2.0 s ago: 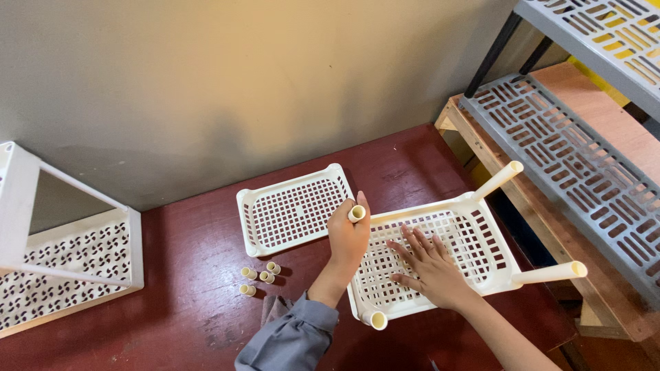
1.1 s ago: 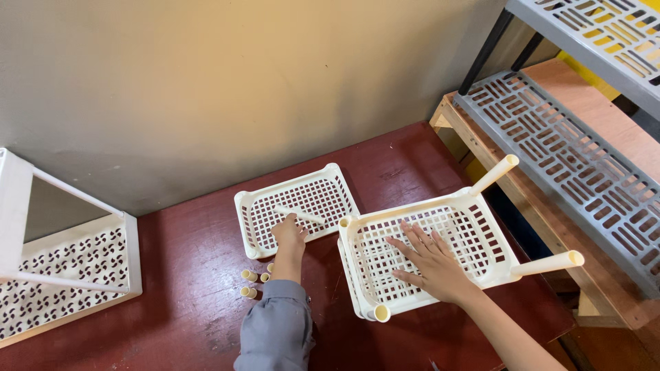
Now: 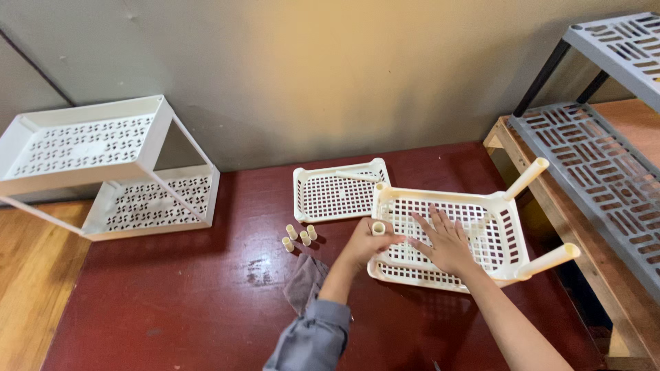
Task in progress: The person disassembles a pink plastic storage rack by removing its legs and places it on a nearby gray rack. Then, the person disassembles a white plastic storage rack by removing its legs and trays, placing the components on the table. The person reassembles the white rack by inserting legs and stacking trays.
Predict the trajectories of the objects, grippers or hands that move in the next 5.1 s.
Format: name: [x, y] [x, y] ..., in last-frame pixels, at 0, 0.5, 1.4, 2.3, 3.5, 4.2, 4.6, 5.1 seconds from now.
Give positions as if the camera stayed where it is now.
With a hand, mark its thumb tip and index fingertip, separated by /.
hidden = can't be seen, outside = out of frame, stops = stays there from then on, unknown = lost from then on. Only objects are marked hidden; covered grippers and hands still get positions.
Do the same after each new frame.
white plastic basket rack: [449, 237] [456, 240] [460, 243] [461, 242] [453, 238] [446, 241] stops
white plastic tube leg: [376, 243] [389, 251] [394, 251] [391, 245] [377, 246] [343, 210] [345, 196] [344, 181]
left hand: [402, 240]/[389, 246] [379, 216]/[387, 233] [379, 216]/[391, 227] [389, 212]/[396, 225] [367, 213]/[377, 227] [339, 203]/[327, 201] [343, 192]/[335, 193] [440, 233]/[438, 213]
right hand: [411, 242]/[415, 214] [411, 242]/[416, 214] [414, 243]/[417, 215] [416, 243]/[418, 215] [414, 243]/[416, 215] [412, 246]/[415, 218] [412, 247]/[416, 218] [432, 243]/[433, 222]

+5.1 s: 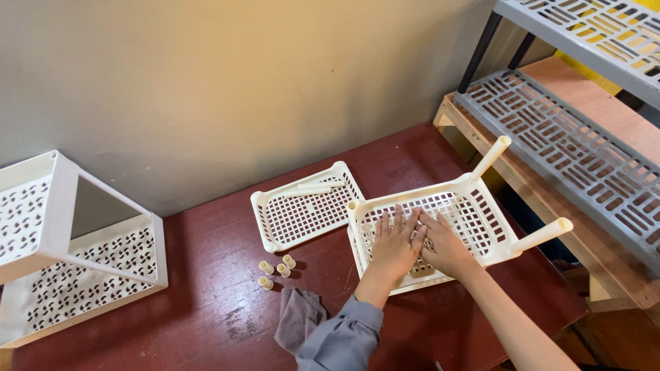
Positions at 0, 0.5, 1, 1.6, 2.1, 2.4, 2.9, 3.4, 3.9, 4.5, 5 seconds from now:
white plastic tube leg: [541, 236] [543, 233] [541, 221] [540, 221] [540, 215] [541, 213] [539, 212] [549, 213] stops
left hand: [425, 230]/[416, 208] [436, 262]/[409, 210] [460, 269]/[404, 210] [467, 263]/[439, 213] [465, 253]/[439, 215] [463, 255]/[442, 216] [470, 252]/[442, 215] [466, 251]/[444, 213] [464, 251]/[442, 213] [469, 249]/[442, 213] [478, 251]/[444, 215]
right hand: [418, 240]/[413, 217] [540, 207]/[569, 212] [521, 202]/[536, 222] [524, 191]/[532, 214] [527, 184]/[531, 212] [521, 184]/[531, 208] [528, 177]/[528, 202] [541, 175]/[539, 200] [533, 177]/[541, 203] [527, 184]/[540, 205] [534, 173]/[546, 187]

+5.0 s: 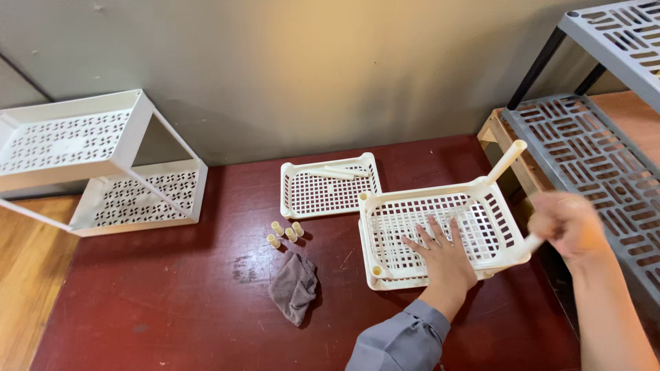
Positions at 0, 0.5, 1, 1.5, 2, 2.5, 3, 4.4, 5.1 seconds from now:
white plastic basket rack: [441, 235] [430, 237] [434, 236] [432, 234] [429, 232] [442, 235] [428, 243] [449, 252] [451, 252]
white plastic tube leg: [547, 231] [464, 233] [359, 181] [318, 196] [315, 184] stops
white plastic tube leg: [505, 163] [505, 163] [505, 163] [505, 163] [505, 163] [505, 163] [505, 163] [506, 180] [515, 180]
left hand: [473, 263]/[448, 220] [480, 270]/[467, 230] [362, 181]/[375, 190] [324, 197]/[331, 202] [398, 208]/[389, 184] [397, 203]/[396, 190] [371, 212]/[387, 197] [473, 270]/[468, 211] [476, 270]/[471, 211]
right hand: [543, 193]/[554, 209] [516, 210]/[479, 218] [463, 209]/[438, 225] [448, 217]/[436, 230] [437, 223]/[431, 226] [430, 225]/[431, 228] [481, 179]/[516, 177] [480, 177]/[498, 190] [497, 163]/[502, 185]

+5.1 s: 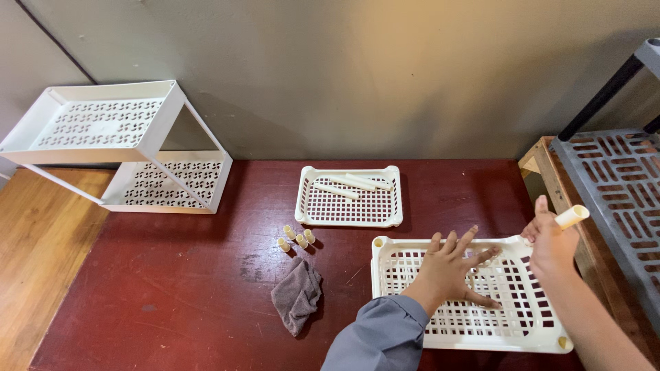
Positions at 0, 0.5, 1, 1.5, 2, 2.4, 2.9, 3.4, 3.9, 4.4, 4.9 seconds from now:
white plastic basket rack: [467, 293] [466, 291] [467, 292] [470, 292] [465, 292] [473, 296] [471, 297] [471, 297] [468, 295] [468, 299] [477, 305]
white plastic tube leg: [558, 224] [556, 223] [564, 221] [562, 220] [566, 224] [574, 215] [511, 233] [473, 205] [351, 218] stops
left hand: [493, 315]/[499, 249] [494, 314]/[500, 247] [496, 314]/[499, 247] [498, 314]/[502, 248] [494, 315]/[498, 250] [499, 319]/[503, 253] [480, 242]/[478, 231] [430, 226]/[438, 202] [350, 226]/[345, 214] [378, 222]/[381, 231] [400, 231]/[404, 245]
right hand: [539, 200]/[540, 227] [522, 226]/[540, 238] [553, 196]/[550, 206] [538, 226]/[556, 233] [548, 200]/[542, 220] [591, 180]/[554, 207] [490, 218]/[475, 216] [462, 250]/[472, 219] [454, 249]/[463, 250] [451, 252]/[466, 247] [473, 257]/[503, 261]

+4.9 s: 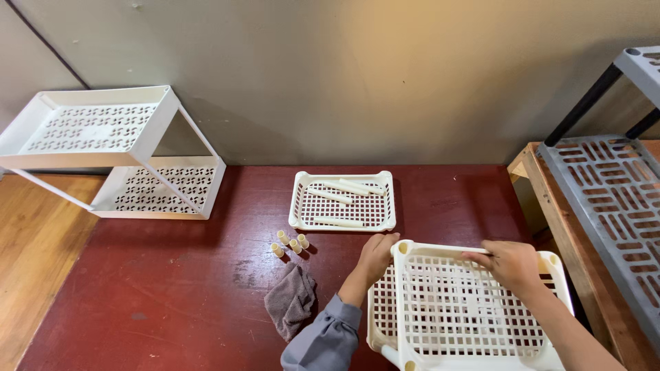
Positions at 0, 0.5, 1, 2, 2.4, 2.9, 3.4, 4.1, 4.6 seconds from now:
white plastic basket rack: [469, 306] [473, 284] [503, 294] [541, 284] [514, 303] [535, 280] [508, 301] [518, 296] [509, 296]
left hand: [394, 234]/[397, 248] [455, 219]/[450, 249] [505, 239]/[493, 268] [501, 245]/[483, 272] [482, 241]/[477, 264] [493, 256]/[477, 277] [477, 240]/[473, 262] [492, 251]/[488, 273] [483, 222]/[475, 239]
right hand: [465, 259]/[495, 262] [530, 249]/[505, 225] [537, 274]/[522, 264] [548, 250]/[534, 262] [515, 245]/[520, 234] [529, 252]/[520, 269] [524, 232]/[512, 250] [538, 237]/[525, 256] [505, 218]/[523, 214]

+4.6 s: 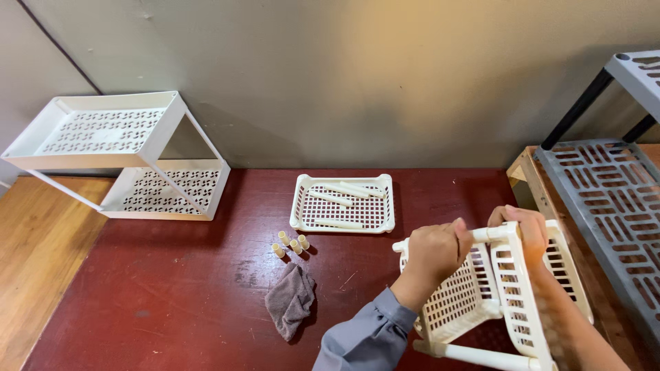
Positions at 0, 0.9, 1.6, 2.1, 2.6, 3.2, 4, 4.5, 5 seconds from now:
white plastic basket rack: [493, 292] [480, 255] [496, 248] [496, 256] [487, 251] [489, 235] [486, 239] [469, 237] [460, 253]
left hand: [469, 221]/[463, 238] [487, 274]/[470, 262] [484, 271]/[479, 271] [478, 236]/[466, 238] [490, 293]/[474, 291] [475, 227]/[458, 232] [462, 244]/[452, 239] [414, 240]/[414, 241] [382, 237]/[379, 226]
right hand: [492, 218]/[509, 213] [514, 221]/[509, 182] [498, 260]/[504, 239] [504, 256]/[512, 245] [507, 271]/[505, 250] [497, 245]/[506, 235] [485, 250]/[490, 225] [517, 259]/[586, 223] [555, 247]/[531, 255]

